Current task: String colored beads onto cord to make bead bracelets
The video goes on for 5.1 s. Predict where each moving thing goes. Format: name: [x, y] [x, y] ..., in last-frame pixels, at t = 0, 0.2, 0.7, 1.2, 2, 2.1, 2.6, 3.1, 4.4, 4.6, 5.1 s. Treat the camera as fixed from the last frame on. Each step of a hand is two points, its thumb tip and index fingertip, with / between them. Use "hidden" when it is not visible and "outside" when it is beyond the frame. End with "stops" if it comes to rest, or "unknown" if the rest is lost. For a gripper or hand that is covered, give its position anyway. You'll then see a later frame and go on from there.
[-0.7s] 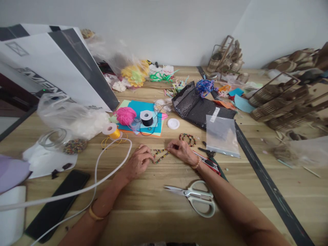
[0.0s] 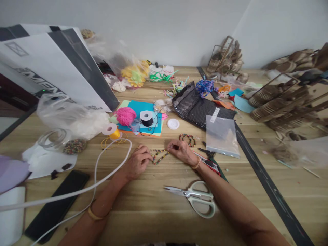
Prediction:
left hand: [146, 157]/[153, 162] [145, 156]/[154, 159] [146, 157]/[155, 160] [147, 156]/[156, 157] [149, 155]/[159, 155] [149, 156]/[159, 155] [150, 155]/[160, 155] [152, 156]/[161, 154] [155, 156]/[165, 152] [155, 157]/[166, 152] [153, 150]/[158, 147]

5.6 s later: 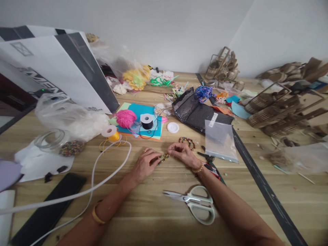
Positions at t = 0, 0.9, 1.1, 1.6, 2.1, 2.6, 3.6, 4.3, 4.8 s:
multicolored bead strand: [162, 158] [164, 161] [163, 163] [162, 167] stops
left hand: [160, 159]/[164, 156] [163, 172]/[163, 175] [161, 164]/[161, 168] [160, 161]/[158, 165] [159, 159]/[158, 163] [148, 153]/[149, 154] [158, 156]/[156, 159] stops
right hand: [167, 152]/[168, 153] [168, 150]/[169, 152] [166, 154]/[167, 155] [161, 163]/[162, 165] [162, 161]/[162, 163] [164, 156]/[164, 159] [163, 159]/[163, 161] [162, 162]/[162, 164] [162, 162]/[162, 163]

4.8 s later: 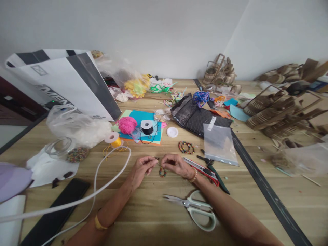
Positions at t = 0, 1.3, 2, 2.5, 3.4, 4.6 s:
left hand: [158, 161]/[157, 164] [160, 161]/[158, 164] [161, 162]/[159, 165] [161, 163]/[159, 167] [162, 164]/[162, 166] [149, 165]/[153, 165]
right hand: [161, 166]/[162, 167] [162, 164]/[163, 167] [161, 164]/[162, 167] [161, 165]/[162, 167] [163, 163]/[161, 160] [162, 165]/[163, 167]

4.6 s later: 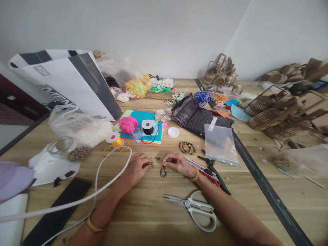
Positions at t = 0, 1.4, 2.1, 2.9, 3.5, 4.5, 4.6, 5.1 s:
left hand: [150, 165]/[153, 165] [159, 163]/[158, 166] [160, 163]/[158, 166] [161, 164]/[159, 167] [161, 166]/[160, 166] [163, 161]/[162, 164] [165, 160]/[164, 163] [166, 165]/[167, 164]
right hand: [163, 165]/[164, 167] [163, 167]/[164, 168] [163, 167]/[164, 168] [162, 166]/[163, 167] [163, 167]/[163, 168] [165, 165]/[164, 161] [166, 164]/[165, 161] [170, 153]/[171, 155]

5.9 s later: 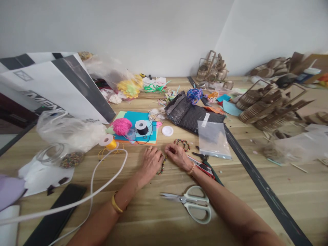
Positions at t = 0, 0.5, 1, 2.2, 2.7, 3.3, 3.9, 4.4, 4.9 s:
multicolored bead strand: [162, 164] [162, 165] [161, 165] [161, 157] [155, 164] [160, 163] [159, 162] [156, 163] [155, 164]
left hand: [162, 156]/[161, 158] [157, 160]/[160, 160] [159, 157]/[160, 157] [159, 155]/[159, 159] [156, 156]/[155, 160] [156, 162]/[157, 165] [156, 158]/[157, 162] [155, 157]/[155, 160] [156, 157]/[155, 161]
right hand: [167, 152]/[166, 153] [166, 152]/[166, 153] [164, 153]/[165, 155] [169, 146]/[170, 147] [162, 156]/[163, 157] [157, 160]/[157, 161] [159, 156]/[161, 158] [160, 155]/[161, 156] [157, 161]/[153, 158]

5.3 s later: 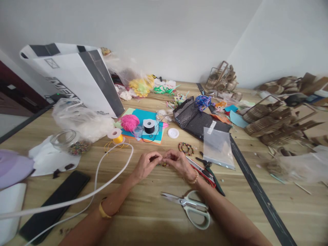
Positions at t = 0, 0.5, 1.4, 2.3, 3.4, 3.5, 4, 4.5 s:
multicolored bead strand: [164, 163] [163, 163] [161, 165] [157, 164] stops

